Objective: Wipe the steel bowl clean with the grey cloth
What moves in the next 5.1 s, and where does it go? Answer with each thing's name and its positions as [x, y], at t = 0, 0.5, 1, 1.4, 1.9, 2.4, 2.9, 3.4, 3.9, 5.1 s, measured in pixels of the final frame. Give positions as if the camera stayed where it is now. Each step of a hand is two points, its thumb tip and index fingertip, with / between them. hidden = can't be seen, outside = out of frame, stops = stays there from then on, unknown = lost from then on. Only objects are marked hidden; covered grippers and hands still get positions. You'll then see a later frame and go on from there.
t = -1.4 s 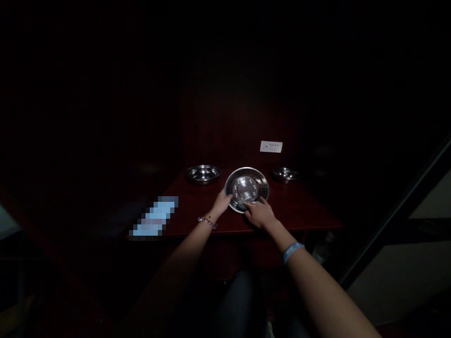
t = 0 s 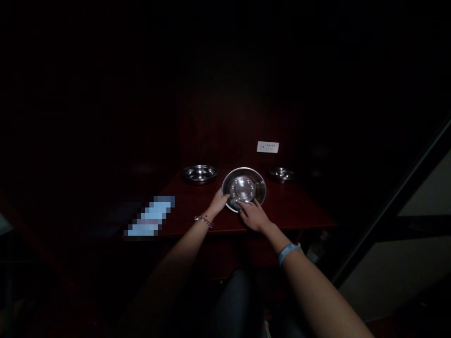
grey cloth: [236, 205] [255, 198] [252, 199] [241, 207] [237, 204] [250, 200] [252, 194] [259, 195] [244, 206] [257, 195]
right hand: [240, 211]/[236, 202] [252, 206]/[253, 198] [250, 208]/[250, 201] [241, 213]/[241, 203] [240, 211]/[236, 201] [253, 195]/[248, 193] [257, 193]/[252, 190] [258, 204]/[254, 196] [242, 212]/[241, 203] [260, 204]/[251, 197]

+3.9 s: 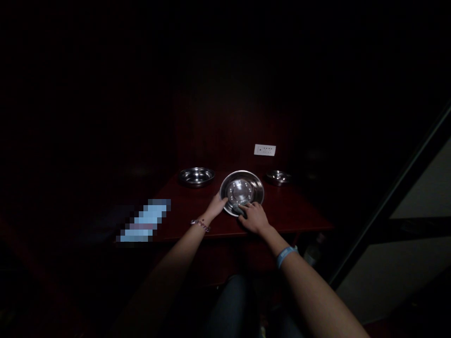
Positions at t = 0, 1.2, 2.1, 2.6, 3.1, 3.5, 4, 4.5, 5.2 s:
grey cloth: [241, 209] [254, 198] [242, 207] [236, 208] [249, 198] [251, 193] [250, 190] [235, 197] [243, 204]
right hand: [239, 216]/[238, 206] [257, 207]/[248, 201] [240, 211]/[239, 205] [235, 213]/[234, 204] [251, 205]/[248, 195] [254, 201]/[251, 190] [247, 197]/[248, 186] [236, 203]/[234, 192] [239, 208]/[242, 206]

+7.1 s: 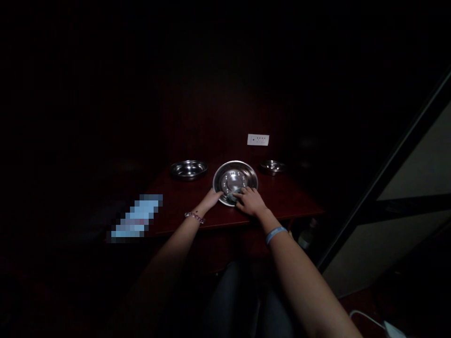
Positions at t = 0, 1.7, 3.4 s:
grey cloth: [235, 198] [227, 199] [261, 206]
right hand: [236, 203]/[234, 195] [237, 189]/[231, 190] unknown

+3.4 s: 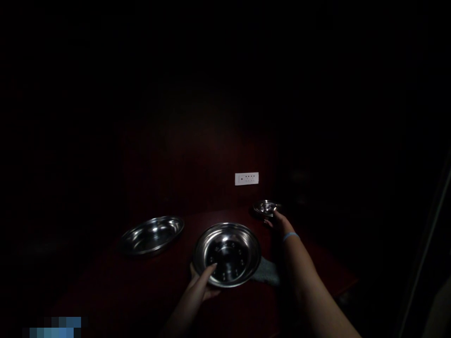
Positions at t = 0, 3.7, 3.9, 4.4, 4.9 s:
steel bowl: hidden [274, 226] [273, 222] [267, 214] [269, 215]
grey cloth: [266, 272] [278, 265] [277, 266] stops
stack of steel bowls: hidden [274, 225] [273, 221] [267, 214] [269, 215]

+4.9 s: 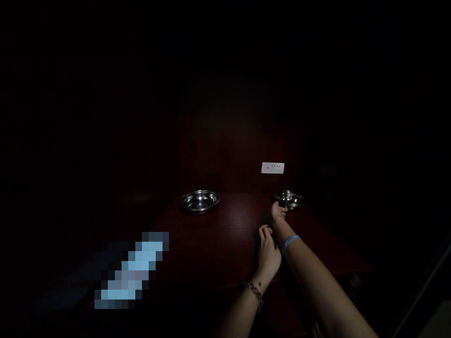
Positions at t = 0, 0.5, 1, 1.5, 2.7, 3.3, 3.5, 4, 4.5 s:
steel bowl: [200, 200] [200, 200] [200, 201] [201, 201] hidden [240, 219] [238, 227] [239, 232] [239, 231]
left hand: [275, 243]/[276, 232] [220, 220]/[221, 208] [203, 213]/[206, 209] [202, 211]/[204, 210] unknown
right hand: [277, 200]/[279, 203] [284, 228]/[289, 224] [277, 226]/[280, 221] stops

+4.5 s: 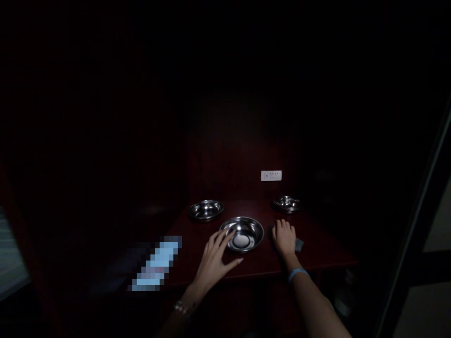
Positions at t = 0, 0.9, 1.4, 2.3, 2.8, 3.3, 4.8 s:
left hand: [238, 260]/[235, 234] [245, 264]/[226, 233] [242, 264]/[224, 234] [239, 262]/[219, 236] [239, 262]/[218, 243] [240, 261]/[220, 245] [229, 234]/[229, 236]
right hand: [276, 228]/[276, 224] [272, 242]/[278, 230] [275, 250]/[276, 236] [276, 255]/[275, 238] [275, 251]/[277, 236] [275, 250]/[278, 235] [277, 254]/[276, 240]

